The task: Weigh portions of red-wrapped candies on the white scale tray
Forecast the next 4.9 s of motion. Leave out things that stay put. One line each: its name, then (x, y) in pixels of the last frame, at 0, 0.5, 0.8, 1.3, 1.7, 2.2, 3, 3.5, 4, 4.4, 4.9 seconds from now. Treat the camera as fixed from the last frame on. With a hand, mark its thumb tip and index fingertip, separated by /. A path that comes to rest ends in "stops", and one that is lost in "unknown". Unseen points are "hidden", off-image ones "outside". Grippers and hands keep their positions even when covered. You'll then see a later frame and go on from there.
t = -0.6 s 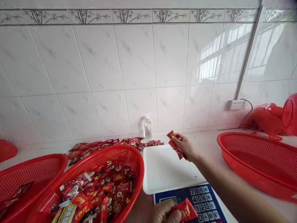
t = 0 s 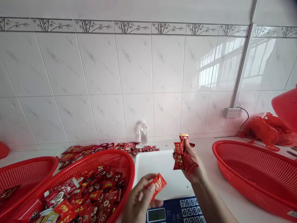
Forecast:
bunch of red-wrapped candies: (184, 155) (184, 161) (176, 167) (177, 167) (174, 172) (206, 153) hidden hidden hidden hidden hidden
small orange-red wrapped candy: (158, 184) (153, 170) (164, 163) (156, 156) (161, 161) (146, 171) (150, 174) (161, 174) (164, 178) (166, 182) (166, 182)
left hand: (155, 179)/(156, 175) (162, 160)/(159, 168) (165, 162)/(166, 161) (155, 155)/(154, 158) (163, 161)/(162, 164) (148, 153)/(151, 162) (150, 155)/(156, 161) (157, 165)/(159, 154) (178, 211)/(178, 184) (121, 187)/(124, 176) (128, 187)/(124, 184)
right hand: (186, 140)/(184, 147) (184, 144)/(179, 150) (174, 151)/(169, 155) (175, 149)/(167, 154) (172, 155)/(167, 158) (210, 141)/(207, 144) (210, 151)/(210, 146) (162, 172)/(160, 158) (172, 176)/(165, 165) (169, 173)/(164, 162) (173, 169)/(168, 157)

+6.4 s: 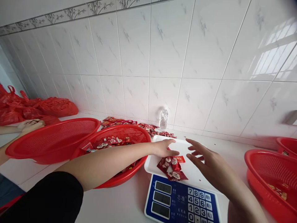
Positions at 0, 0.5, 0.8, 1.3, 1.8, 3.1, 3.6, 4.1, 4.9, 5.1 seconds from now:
handful of red patterned candies: (171, 168) (169, 163) (168, 161) (170, 164) (170, 164) (170, 164) (170, 164) (170, 164) (182, 162) (176, 159)
red and dark brown wrapped candy: hidden hidden hidden hidden hidden (168, 144) (170, 137) (191, 150) (217, 144) (215, 143)
left hand: (180, 157)/(176, 143) (167, 139)/(166, 134) (148, 135)/(146, 131) (134, 153)/(135, 146) (134, 152)/(134, 146) (172, 151)/(174, 147) (178, 141)/(178, 139) (195, 151)/(199, 156) (189, 167)/(187, 154) (185, 150)/(180, 136)
right hand: (190, 154)/(185, 141) (180, 174)/(175, 167) (180, 162)/(176, 159) (179, 161)/(174, 153) (180, 162)/(174, 153) (186, 158)/(180, 148) (170, 157)/(173, 134) (190, 148)/(183, 137) (207, 138)/(208, 130) (204, 138)/(204, 130)

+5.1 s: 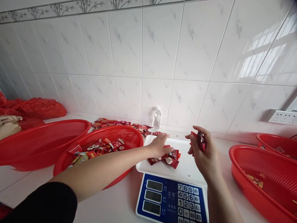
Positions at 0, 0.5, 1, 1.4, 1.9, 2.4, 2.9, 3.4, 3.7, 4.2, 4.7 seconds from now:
handful of red patterned candies: (167, 158) (167, 156) (167, 156) (158, 153) (153, 151) (151, 155) (157, 148) (163, 156) (164, 156) (162, 156) (163, 153)
red and dark brown wrapped candy: (200, 141) (178, 147) (169, 146) (156, 139) (85, 136) (73, 141) (69, 145) (79, 143) (82, 144) (87, 144) (87, 144)
left hand: (176, 148)/(171, 135) (160, 141)/(161, 126) (175, 149)/(181, 144) (157, 142)/(163, 135) (81, 138)/(91, 127) (70, 144)/(83, 131) (60, 152)/(83, 132) (71, 153)/(93, 134) (78, 150)/(94, 135) (80, 147)/(96, 137) (80, 149)/(97, 137)
right hand: (191, 136)/(192, 128) (172, 145)/(170, 140) (171, 151)/(167, 137) (165, 153)/(173, 133) (154, 156)/(159, 141) (151, 159)/(152, 148) (156, 145)/(157, 140) (165, 149)/(167, 147) (161, 158)/(165, 144) (158, 163)/(159, 147) (160, 158)/(161, 146)

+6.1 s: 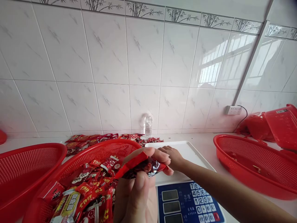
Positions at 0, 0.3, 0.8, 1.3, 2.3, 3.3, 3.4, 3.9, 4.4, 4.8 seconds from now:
handful of red patterned candies: hidden hidden (171, 157) (172, 165) (175, 158) (169, 158) (168, 158) (175, 162) (178, 167) (180, 162)
red and dark brown wrapped candy: (141, 167) (141, 167) (143, 168) (146, 165) (146, 164) (146, 164) (147, 164) (152, 164) (156, 166) (158, 166)
left hand: (136, 170)/(144, 153) (138, 169)/(148, 153) (143, 173)/(153, 154) (146, 170)/(153, 152) (146, 167)/(156, 150) (147, 166)/(153, 151) (146, 167)/(154, 152) (155, 170)/(164, 157) (157, 171)/(168, 158) (161, 170)/(171, 158)
right hand: (159, 158)/(159, 155) (160, 159)/(159, 156) (167, 156)/(166, 154) (168, 162)/(162, 156) (173, 154)/(170, 148) unknown

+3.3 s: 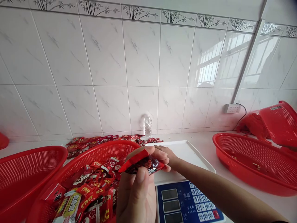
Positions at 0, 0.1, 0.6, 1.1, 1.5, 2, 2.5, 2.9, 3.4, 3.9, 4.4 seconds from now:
handful of red patterned candies: (168, 158) (167, 158) (174, 162) (178, 167) (179, 162) hidden hidden hidden (169, 154) (171, 153) (172, 156)
red and dark brown wrapped candy: (142, 164) (142, 164) (147, 163) (150, 165) (152, 165) (151, 164) (151, 162) (154, 160) stops
left hand: (141, 166)/(149, 151) (141, 166)/(149, 152) (149, 169)/(158, 157) (151, 170)/(162, 157) (154, 169)/(165, 157) (153, 169)/(163, 155) (154, 166)/(163, 154) (156, 164)/(166, 153) stops

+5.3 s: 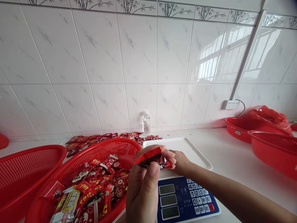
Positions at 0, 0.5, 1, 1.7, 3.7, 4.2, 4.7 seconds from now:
handful of red patterned candies: (176, 143) (181, 137) (227, 132) (242, 157) hidden hidden hidden
red and dark brown wrapped candy: (152, 159) (150, 157) (153, 156) (173, 158) stops
handful of red and white wrapped candies: hidden hidden hidden hidden (122, 162) (130, 165) (124, 156)
left hand: (156, 164)/(165, 152) (153, 161)/(162, 150) (158, 159)/(169, 150) (171, 160)/(176, 159) (130, 159)/(128, 157) (137, 174)/(133, 164) (134, 152)/(131, 148)
right hand: (167, 164)/(164, 162) (180, 141)/(175, 135) (223, 133)/(224, 134) (186, 154)/(182, 147) unknown

